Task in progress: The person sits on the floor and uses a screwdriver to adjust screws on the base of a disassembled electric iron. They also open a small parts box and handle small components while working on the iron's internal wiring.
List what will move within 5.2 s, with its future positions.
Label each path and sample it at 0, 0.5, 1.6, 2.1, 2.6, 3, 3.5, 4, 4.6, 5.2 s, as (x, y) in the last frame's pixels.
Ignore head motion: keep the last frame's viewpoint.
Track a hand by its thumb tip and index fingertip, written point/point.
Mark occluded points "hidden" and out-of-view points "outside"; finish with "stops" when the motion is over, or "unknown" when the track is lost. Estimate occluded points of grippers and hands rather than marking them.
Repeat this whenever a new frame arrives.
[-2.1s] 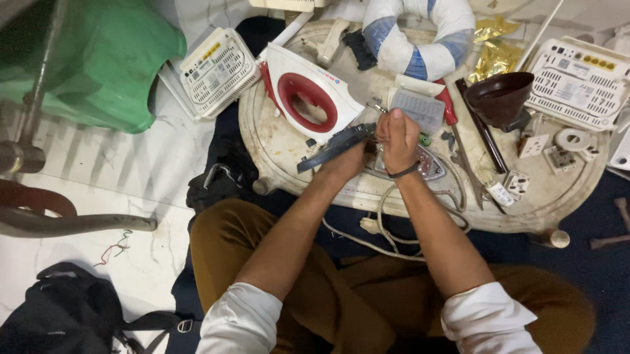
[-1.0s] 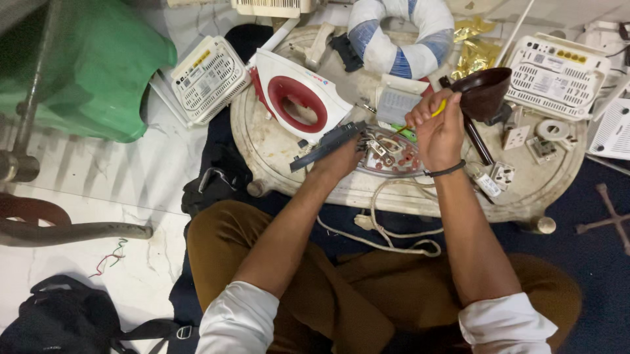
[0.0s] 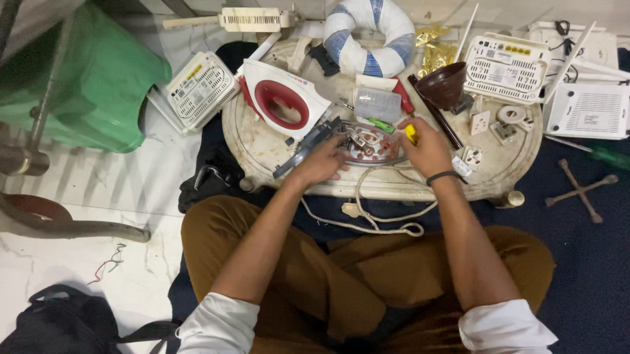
black plastic iron base cover: (306, 149) (304, 152) (297, 154) (324, 144) (327, 142) (287, 152) (297, 143) stops
yellow-handled screwdriver: (411, 134) (394, 140) (378, 137) (383, 137) (385, 138) (402, 130) (407, 128) (381, 127) (375, 127) (376, 121)
left hand: (343, 159)/(344, 135) (349, 147)/(308, 126) (345, 158)/(337, 132) (329, 127)/(330, 117) (320, 131)/(330, 119) (324, 129)/(327, 128) (354, 154)/(362, 138) (346, 150)/(353, 142) stops
right hand: (399, 135)/(404, 124) (381, 152)/(386, 135) (370, 153)/(375, 141) (375, 154)/(381, 143) (376, 153)/(378, 142) (396, 145)/(394, 133) (398, 140)/(402, 130) (380, 139)/(378, 122) (376, 138)/(374, 124) (375, 139)/(376, 128)

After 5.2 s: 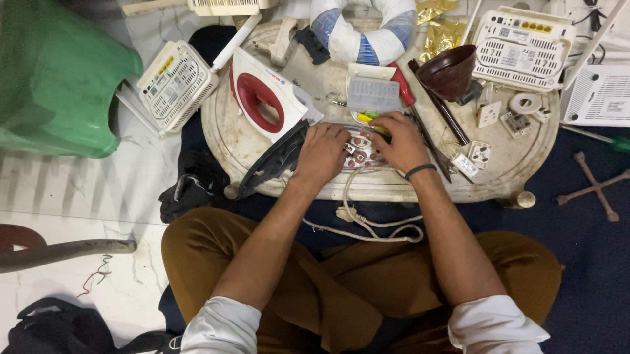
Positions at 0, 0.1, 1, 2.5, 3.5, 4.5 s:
metal iron soleplate: (366, 149) (366, 150) (371, 150) (369, 148) (373, 143) (378, 132)
long red-handled screwdriver: (411, 105) (411, 105) (412, 104) (443, 82) (412, 95) (409, 84)
left hand: (343, 154)/(348, 137) (343, 154)/(348, 138) (346, 152)/(349, 136) (346, 151)/(350, 137) (346, 144)/(354, 134) (363, 139)/(354, 118)
right hand: (372, 136)/(372, 124) (372, 137)/(372, 124) (420, 117)/(420, 108) (443, 89)/(428, 87) (411, 115)/(418, 99) (396, 108)/(383, 96)

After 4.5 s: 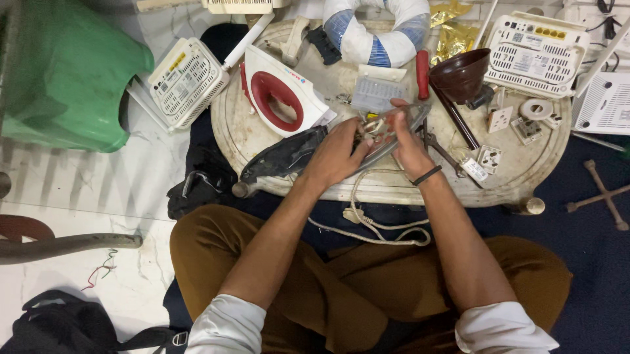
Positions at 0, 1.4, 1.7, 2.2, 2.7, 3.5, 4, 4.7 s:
metal iron soleplate: (386, 135) (391, 129) (396, 124) (399, 123) (399, 124) (395, 125) (382, 121) (381, 121)
left hand: (371, 141)/(362, 120) (373, 156)/(365, 111) (374, 150)/(358, 98) (369, 153)/(354, 103) (362, 150)/(356, 107) (371, 170)/(364, 111) (357, 133)/(353, 135) (347, 115)/(352, 123)
right hand: (404, 111)/(391, 99) (441, 111)/(405, 91) (451, 111)/(416, 91) (454, 111)/(410, 102) (454, 109)/(412, 100) (446, 95)/(423, 84) (411, 111)/(412, 96) (419, 106)/(415, 98)

